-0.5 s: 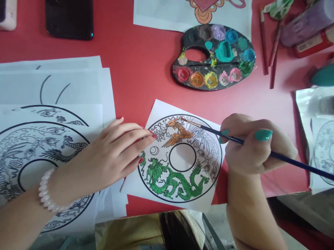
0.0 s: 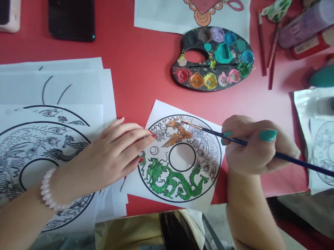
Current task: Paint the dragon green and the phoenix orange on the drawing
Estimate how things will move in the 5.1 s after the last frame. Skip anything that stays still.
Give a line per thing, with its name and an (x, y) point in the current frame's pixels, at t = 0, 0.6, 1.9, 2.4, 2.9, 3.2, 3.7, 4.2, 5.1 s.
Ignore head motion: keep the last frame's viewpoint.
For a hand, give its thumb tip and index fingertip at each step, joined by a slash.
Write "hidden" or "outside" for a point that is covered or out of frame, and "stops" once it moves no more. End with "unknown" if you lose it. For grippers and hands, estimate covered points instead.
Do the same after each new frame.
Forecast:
blue-handled paintbrush: (271, 153) (277, 154) (277, 156) (283, 156) (271, 155) (264, 153) (253, 150) (250, 118) (268, 82)
right hand: (264, 129)/(231, 141) (270, 131)/(235, 144) (266, 131)/(233, 144) (266, 129)/(233, 141) (250, 130)/(227, 143) (248, 129)/(227, 144) (252, 130)/(226, 145) (243, 104)/(228, 109) (244, 67)/(252, 88)

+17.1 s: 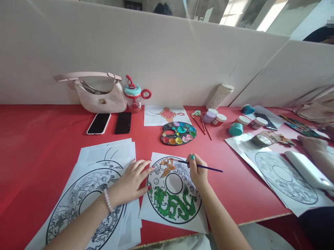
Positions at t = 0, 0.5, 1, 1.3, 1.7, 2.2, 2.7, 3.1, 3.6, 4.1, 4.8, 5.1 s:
blue-handled paintbrush: (196, 165) (194, 165) (193, 165) (194, 166) (194, 166) (195, 166) (197, 166) (199, 167) (201, 168) (204, 151) (193, 139) (191, 140)
paper with green dragon and orange phoenix: (174, 183) (174, 183) (174, 183) (174, 183) (174, 183) (174, 183) (174, 183) (174, 183) (174, 183) (165, 176) (163, 192) (164, 188)
left hand: (150, 187)/(154, 169) (150, 187)/(154, 170) (150, 186)/(155, 169) (150, 187)/(154, 169) (151, 187)/(154, 169) (150, 186)/(154, 169) (150, 187)/(154, 169) (150, 187)/(154, 169) (149, 186)/(153, 169) (138, 169)/(151, 165) (150, 190)/(154, 167) (150, 188)/(154, 163)
right hand: (191, 155)/(189, 165) (189, 156)/(188, 167) (189, 155)/(189, 167) (190, 155)/(190, 167) (189, 156)/(189, 167) (192, 156)/(191, 167) (193, 156)/(191, 167) (194, 156)/(192, 168) (194, 157)/(192, 170) (195, 146)/(189, 150) (182, 133)/(183, 143) (182, 134)/(183, 144)

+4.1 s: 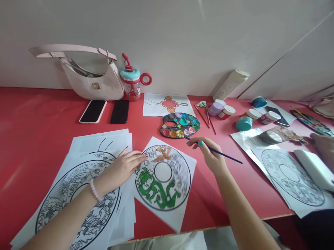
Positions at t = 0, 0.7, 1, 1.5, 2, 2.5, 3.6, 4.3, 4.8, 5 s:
blue-handled paintbrush: (209, 148) (197, 133) (195, 135) (217, 170) (214, 172) stops
paper with green dragon and orange phoenix: (163, 172) (160, 188) (161, 183) stops
left hand: (134, 163)/(148, 159) (145, 186)/(151, 161) (146, 183)/(152, 157) (142, 176)/(148, 155) stops
right hand: (199, 142)/(191, 145) (185, 126)/(185, 137) (185, 127)/(185, 138) (202, 164)/(204, 174) (192, 166)/(202, 174) (191, 167)/(199, 173) (190, 171)/(199, 175) stops

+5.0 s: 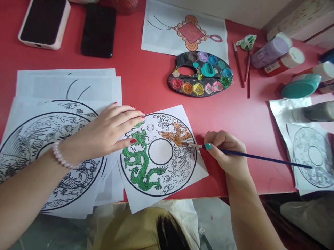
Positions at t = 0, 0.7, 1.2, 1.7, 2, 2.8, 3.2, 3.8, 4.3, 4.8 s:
blue-handled paintbrush: (245, 156) (247, 155) (245, 154) (249, 156) (247, 155) (250, 155) (247, 154) (249, 154) (248, 153) (252, 152)
right hand: (206, 143)/(218, 151) (207, 143)/(218, 152) (207, 143)/(219, 151) (207, 144)/(220, 153) (207, 142)/(218, 150) (207, 144)/(221, 152) (209, 142)/(220, 149) (209, 141)/(221, 150) (209, 141)/(222, 150) (215, 139)/(222, 149)

